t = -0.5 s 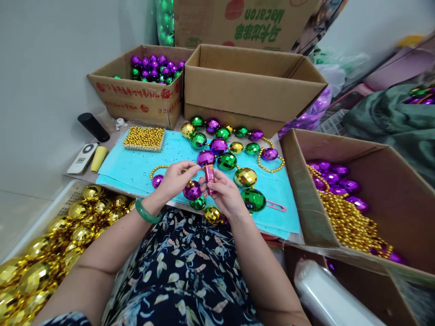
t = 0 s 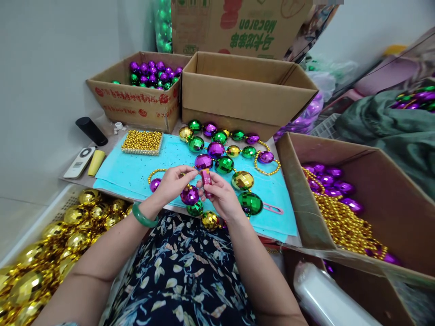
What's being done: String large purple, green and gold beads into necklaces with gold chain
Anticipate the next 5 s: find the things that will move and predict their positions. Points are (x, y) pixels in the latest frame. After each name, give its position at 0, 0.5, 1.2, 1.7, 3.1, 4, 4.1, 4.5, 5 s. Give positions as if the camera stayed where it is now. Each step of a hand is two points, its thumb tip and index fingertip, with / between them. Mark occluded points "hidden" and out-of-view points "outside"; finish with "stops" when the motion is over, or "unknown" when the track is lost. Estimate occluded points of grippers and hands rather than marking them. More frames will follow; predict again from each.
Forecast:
pink lighter: (207, 182) (204, 182) (211, 182) (212, 182) (227, 183) (281, 199) stops
large purple, green and gold bead necklace: (215, 182) (214, 182) (217, 180) (214, 180) (215, 180) (218, 182) (216, 181) (208, 174) (208, 175)
left hand: (198, 172)/(198, 175) (202, 177)/(201, 178) (196, 166)/(197, 165) (194, 166)/(195, 164) (188, 174)/(191, 173) (182, 175)/(183, 175) (179, 176)/(181, 176) (180, 187)/(183, 188) (184, 191)/(188, 192)
right hand: (203, 185)/(201, 174) (200, 186)/(199, 174) (203, 183)/(209, 181) (198, 183)/(199, 178) (222, 179)/(222, 177) (239, 185)/(249, 170) (238, 184)/(246, 169) (236, 160)/(241, 143) (204, 182)/(202, 177)

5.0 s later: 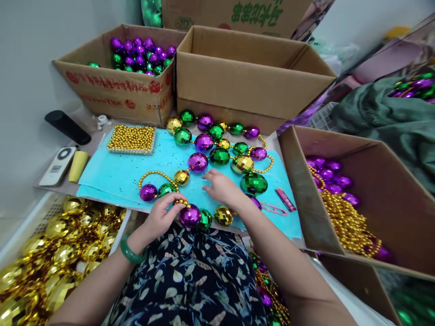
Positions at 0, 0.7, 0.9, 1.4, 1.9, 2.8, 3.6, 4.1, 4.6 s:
left hand: (183, 202)/(187, 202) (185, 204)/(188, 204) (184, 204)/(187, 203) (183, 203)/(185, 202) (189, 203)/(190, 200) (180, 185)/(176, 178) (183, 187)/(180, 182) stops
right hand: (205, 186)/(202, 180) (200, 186)/(198, 187) (203, 186)/(199, 188) (243, 177)/(240, 178) (233, 195)/(225, 194) (274, 253)/(272, 255) (247, 246)/(244, 247) (245, 255)/(242, 254) (247, 273)/(252, 283)

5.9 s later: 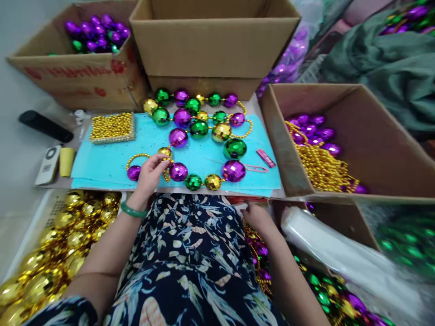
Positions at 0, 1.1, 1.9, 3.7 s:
large purple, green and gold bead necklace: (194, 153) (162, 149) (175, 145) (184, 134)
left hand: (168, 161)/(168, 158) (151, 158)/(151, 153) (117, 156)/(119, 153) (164, 235)/(178, 239)
right hand: (241, 210)/(239, 209) (181, 168)/(178, 158) (180, 161)/(181, 156) (269, 153)/(269, 153)

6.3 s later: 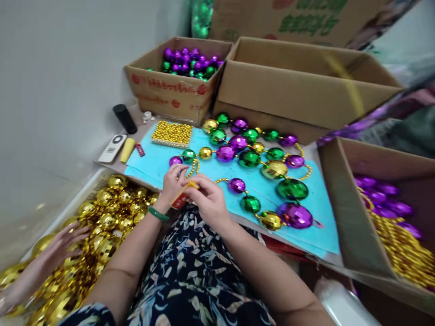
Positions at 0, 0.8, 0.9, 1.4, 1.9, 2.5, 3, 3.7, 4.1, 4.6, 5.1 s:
large purple, green and gold bead necklace: (239, 177) (242, 172) (243, 170) (264, 163) (265, 167) (262, 167) (261, 167) (262, 167) (262, 167) (265, 168) (267, 168)
orange lighter: (182, 195) (296, 198) (294, 194) (285, 175) (273, 181) (272, 179) (263, 182) (262, 182) (265, 179) (266, 180) (269, 181)
left hand: (186, 175)/(191, 174) (225, 182)/(226, 181) (226, 180)/(227, 180) (248, 180)/(248, 177) (247, 183)/(242, 176) (248, 183)/(244, 177) (250, 187)/(245, 177) (249, 186)/(242, 175) (249, 185)/(242, 175) (252, 186)/(243, 175) (254, 187)/(245, 175)
right hand: (183, 187)/(180, 188) (282, 195)/(275, 196) (279, 192)/(272, 193) (265, 179)/(261, 175) (267, 175)/(254, 182) (267, 168)/(258, 189) (256, 175)/(259, 191) (253, 174)/(255, 190) (258, 175)/(255, 189) (258, 177)/(261, 189) (263, 177)/(261, 187)

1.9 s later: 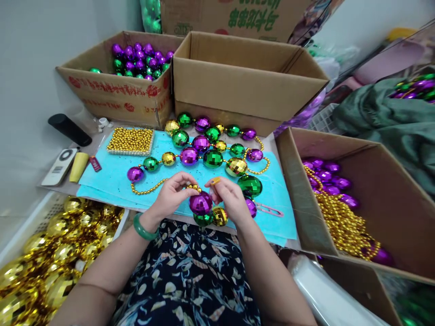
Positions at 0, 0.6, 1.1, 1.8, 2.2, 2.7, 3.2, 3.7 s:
orange lighter: (215, 189) (215, 187) (210, 190) (209, 190) (211, 187) (211, 188) (213, 188) (288, 197)
right hand: (215, 180)/(207, 187) (215, 173)/(212, 194) (209, 180)/(214, 195) (206, 179)/(211, 195) (209, 180)/(211, 194) (210, 182)/(215, 193) (213, 182)/(215, 192) (280, 196)/(278, 196)

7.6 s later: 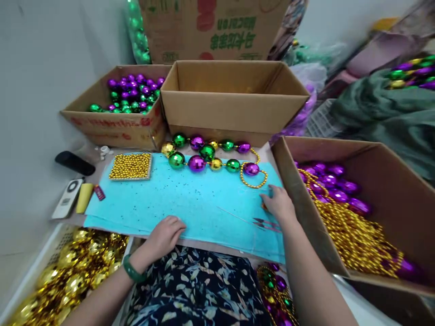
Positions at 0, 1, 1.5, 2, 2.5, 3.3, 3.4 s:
orange lighter: (264, 206) (271, 212) stops
thin clear string: hidden (236, 182) (234, 182) (228, 184) (228, 188) hidden hidden
left hand: (181, 230)/(185, 231) (235, 184)/(234, 188) (201, 186)/(197, 187) (178, 179)/(178, 184) (176, 176)/(174, 178) (227, 189)/(234, 181) (224, 187)/(227, 179)
right hand: (263, 193)/(266, 187) (240, 184)/(237, 184) (275, 177)/(277, 181) unknown

